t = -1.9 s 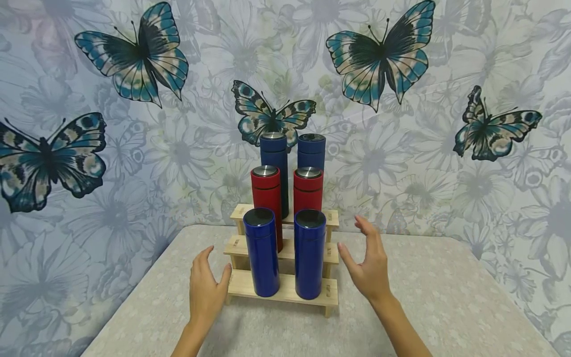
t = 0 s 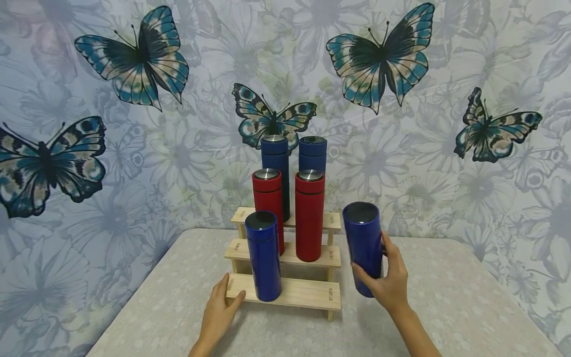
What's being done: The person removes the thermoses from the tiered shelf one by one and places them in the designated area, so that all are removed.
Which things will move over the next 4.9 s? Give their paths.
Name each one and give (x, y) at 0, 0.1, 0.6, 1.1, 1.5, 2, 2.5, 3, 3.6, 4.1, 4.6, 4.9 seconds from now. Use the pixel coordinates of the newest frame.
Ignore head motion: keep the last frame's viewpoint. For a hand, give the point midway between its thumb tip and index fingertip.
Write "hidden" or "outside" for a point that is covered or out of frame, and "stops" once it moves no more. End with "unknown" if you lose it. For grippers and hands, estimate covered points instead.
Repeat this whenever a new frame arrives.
glossy blue thermos: (364, 248) (372, 240) (376, 222) (367, 234) stops
glossy blue thermos: (264, 256) (264, 256) (264, 256) (264, 256) (264, 256) (264, 256) (264, 256) (264, 256) (266, 257) (294, 258) (375, 226) (408, 229)
right hand: (362, 248) (368, 238) (373, 220) (364, 228) (364, 231) (369, 239) (322, 243) (268, 252) (262, 258) (291, 260) (369, 232) (401, 234)

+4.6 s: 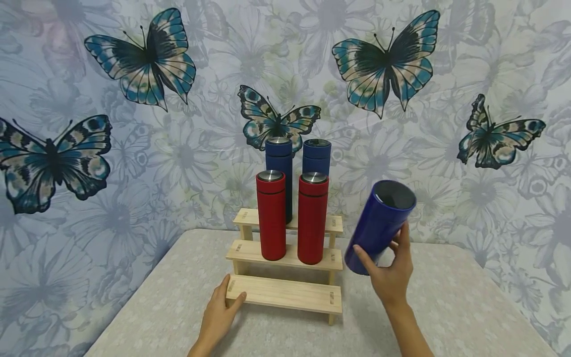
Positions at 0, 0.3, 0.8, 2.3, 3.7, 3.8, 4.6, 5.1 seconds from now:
glossy blue thermos: (379, 228) (412, 233) (416, 235) (410, 239) stops
red thermos with steel lid: (312, 218) (312, 218) (312, 218) (312, 218) (331, 229) (347, 234) (468, 244) (450, 245)
right hand: (374, 235) (404, 238) (411, 237) (399, 230) (329, 230) (346, 235) (462, 244) (447, 240)

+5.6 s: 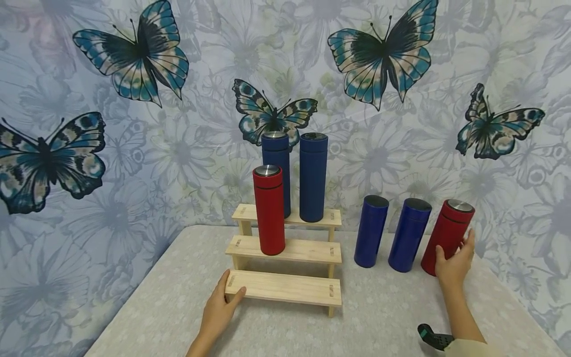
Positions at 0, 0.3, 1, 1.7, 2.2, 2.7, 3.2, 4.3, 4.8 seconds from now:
red thermos with steel lid: (269, 210) (269, 210) (269, 210) (269, 210) (279, 217) (328, 228) (433, 233) (471, 269) (472, 266)
right hand: (448, 237) (440, 236) (304, 216) (267, 207) (275, 216) (326, 230) (426, 236) (468, 266) (446, 260)

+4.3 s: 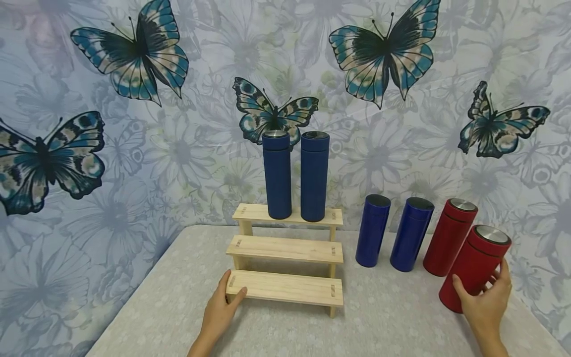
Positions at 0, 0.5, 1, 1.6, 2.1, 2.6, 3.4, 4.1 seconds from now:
matte navy thermos with dark lid: (314, 177) (314, 177) (314, 177) (314, 177) (320, 182) (349, 213) (423, 256) (425, 261)
right hand: (471, 266) (449, 260) (354, 234) (316, 179) (315, 188) (344, 223) (416, 259) (420, 264)

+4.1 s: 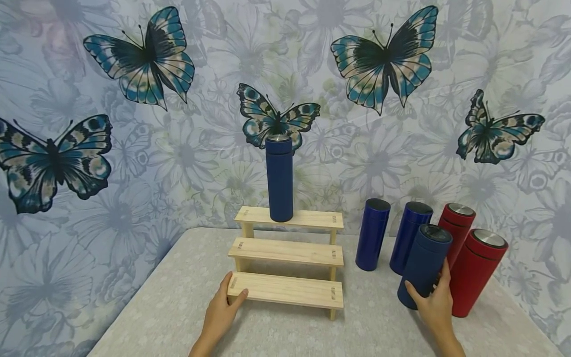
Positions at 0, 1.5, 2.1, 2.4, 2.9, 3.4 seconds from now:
matte navy thermos with steel lid: (280, 178) (280, 178) (281, 178) (286, 188) (342, 216) (377, 250)
right hand: (419, 269) (284, 195) (275, 169) (282, 183) (339, 217) (374, 246)

